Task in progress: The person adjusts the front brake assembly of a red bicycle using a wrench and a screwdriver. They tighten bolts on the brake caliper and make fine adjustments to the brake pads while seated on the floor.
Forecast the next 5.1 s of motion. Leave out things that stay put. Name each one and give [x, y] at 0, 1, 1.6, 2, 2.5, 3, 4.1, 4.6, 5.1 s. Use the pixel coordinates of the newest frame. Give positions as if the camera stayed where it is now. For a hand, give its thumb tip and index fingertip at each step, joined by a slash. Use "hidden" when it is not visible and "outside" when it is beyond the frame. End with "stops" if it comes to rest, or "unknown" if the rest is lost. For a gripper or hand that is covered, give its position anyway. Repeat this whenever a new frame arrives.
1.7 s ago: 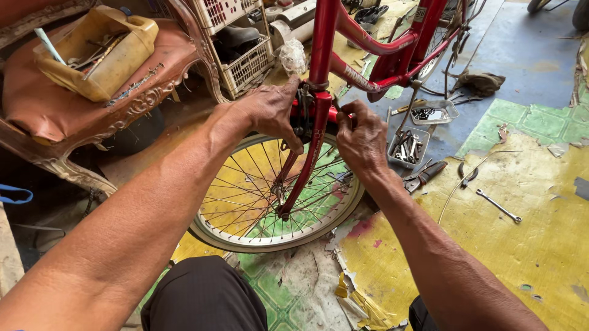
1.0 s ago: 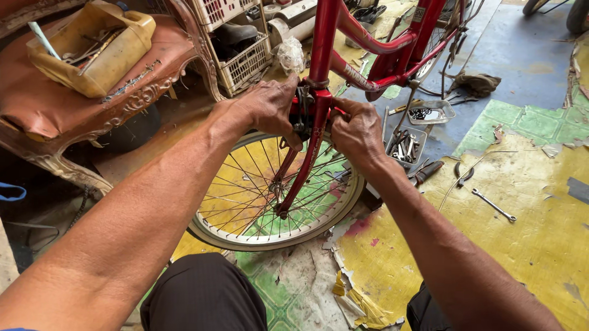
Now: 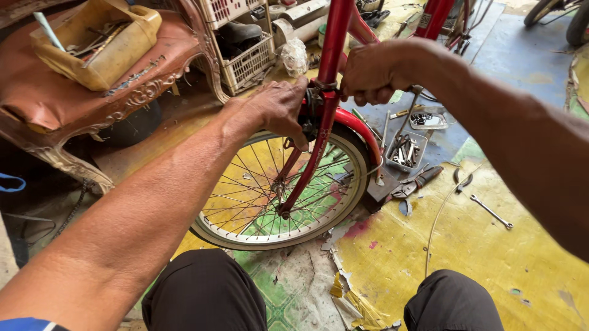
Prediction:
small open-end wrench: hidden [343, 134] [338, 133] [341, 131] [363, 129] [374, 129] [436, 133] [436, 119] [342, 147]
left hand: [303, 151]/[297, 95] [286, 147]/[291, 80] [283, 136]/[271, 118] [280, 137]/[272, 117] [315, 148]/[296, 132] [350, 138]/[342, 135] [329, 110]/[341, 103] [323, 115]/[333, 110] [334, 119]/[338, 119]
right hand: [345, 96]/[347, 99] [322, 142]/[324, 134] [306, 140]/[318, 136] [316, 139]/[323, 135] [340, 137]/[340, 133] [352, 136]/[353, 134] [401, 166]/[407, 147] [422, 135]/[428, 134] [339, 153]/[336, 165]

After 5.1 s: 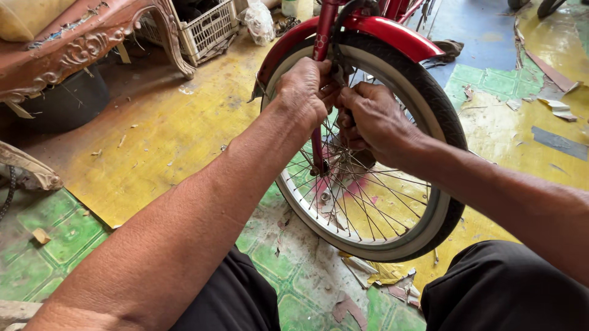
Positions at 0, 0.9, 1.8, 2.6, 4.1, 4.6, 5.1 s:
small open-end wrench: [344, 83] [346, 80] [346, 83] [345, 74] [344, 74] [337, 83] [312, 42]
left hand: [324, 63]/[329, 63] [332, 64]/[332, 63] [331, 69]/[332, 65] [334, 67]/[334, 63] [331, 48]/[338, 57] [330, 43]/[338, 59] outside/[264, 16]
right hand: [340, 90]/[338, 105] [347, 86]/[340, 92] [348, 96]/[353, 86] [348, 86]/[347, 82] [344, 91]/[357, 112] [334, 99]/[334, 119] [307, 56]/[301, 81]

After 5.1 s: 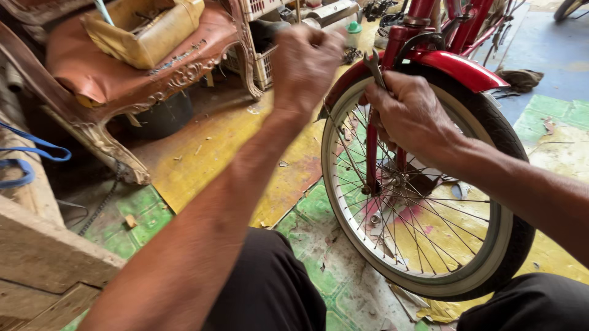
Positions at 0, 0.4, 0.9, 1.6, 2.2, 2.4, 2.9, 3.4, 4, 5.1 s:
small open-end wrench: [376, 72] [352, 42] [296, 25] [192, 0] outside outside outside outside outside [385, 138]
small green bottle: hidden hidden hidden hidden outside outside outside outside outside [374, 89]
left hand: [343, 29]/[335, 50] outside outside outside outside outside outside unknown
right hand: [370, 84]/[363, 106] [347, 57]/[340, 82] [291, 43]/[292, 75] [189, 21]/[203, 60] outside/[82, 19] outside outside outside outside [366, 132]/[378, 129]

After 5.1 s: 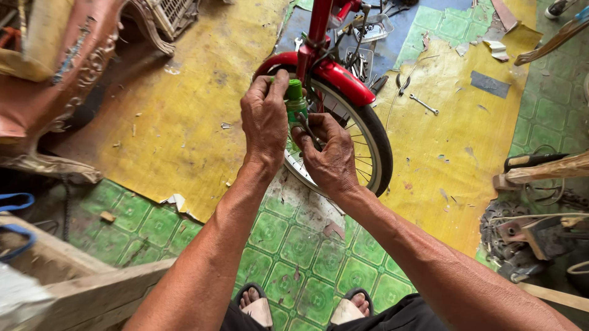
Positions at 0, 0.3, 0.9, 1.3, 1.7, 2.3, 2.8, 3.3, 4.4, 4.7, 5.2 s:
small open-end wrench: [309, 131] [307, 129] [300, 120] [294, 113] [295, 106] [292, 101] [303, 101] [266, 92] outside outside [87, 219]
small green bottle: [296, 109] [302, 106] [285, 112] [286, 101] [285, 94] [285, 103] [297, 95] [251, 80] hidden outside outside
left hand: [281, 72]/[294, 83] [303, 101]/[302, 94] [294, 79]/[286, 91] [303, 65]/[304, 70] [304, 58]/[306, 60] [290, 64]/[296, 71] [300, 75]/[303, 74] [252, 50]/[245, 47] outside outside outside
right hand: [296, 132]/[303, 123] [297, 130]/[302, 127] [287, 106]/[283, 122] [290, 89]/[289, 96] [291, 79]/[289, 90] [279, 100]/[279, 108] [290, 105]/[297, 101] [247, 97]/[257, 81] outside outside [75, 231]/[80, 195]

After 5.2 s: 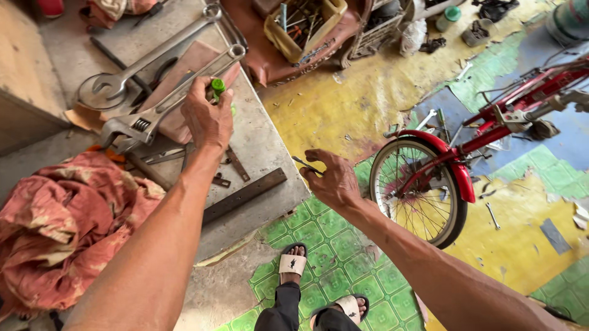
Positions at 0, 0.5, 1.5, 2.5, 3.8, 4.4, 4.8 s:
small open-end wrench: [307, 166] [323, 164] [380, 172] [479, 198] [459, 188] [461, 169] [466, 157]
small green bottle: [218, 93] [217, 102] [222, 106] [222, 106] hidden hidden hidden
left hand: [230, 91]/[216, 85] [230, 103]/[215, 91] [326, 114]/[308, 90] [483, 155]/[482, 132] [446, 174]/[449, 159] [449, 162]/[445, 153] [450, 149]/[446, 141]
right hand: [304, 170]/[308, 152] [317, 167]/[323, 150] [373, 172]/[382, 158] [471, 195]/[482, 186] [454, 187]/[462, 185] [458, 174]/[462, 170] [460, 160]/[467, 157]

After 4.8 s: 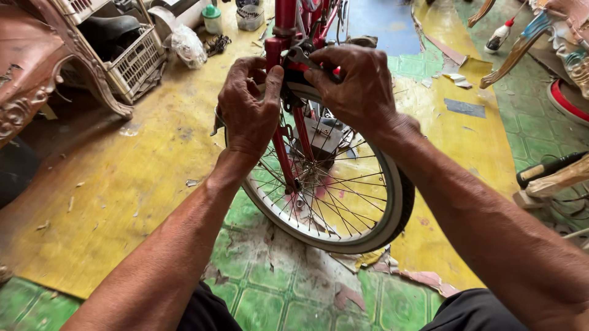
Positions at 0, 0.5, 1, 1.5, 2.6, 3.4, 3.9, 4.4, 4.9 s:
small open-end wrench: [307, 63] [307, 83] [320, 85] [310, 92] [308, 112] [305, 114] [304, 114] [315, 123] [311, 129]
left hand: [279, 69]/[267, 67] [283, 81]/[273, 79] [282, 89]/[273, 81] [280, 92]/[274, 83] [273, 123]/[280, 103] [266, 115]/[273, 102] [275, 109]/[277, 105] [286, 110]/[287, 107] [290, 108]/[290, 108]
right hand: [305, 72]/[309, 62] [317, 88]/[314, 86] [331, 89]/[328, 88] [320, 99]/[319, 94] [310, 116]/[309, 113] [295, 115]/[292, 122] [305, 122]/[307, 120] [310, 128]/[315, 122] [308, 130]/[309, 126]

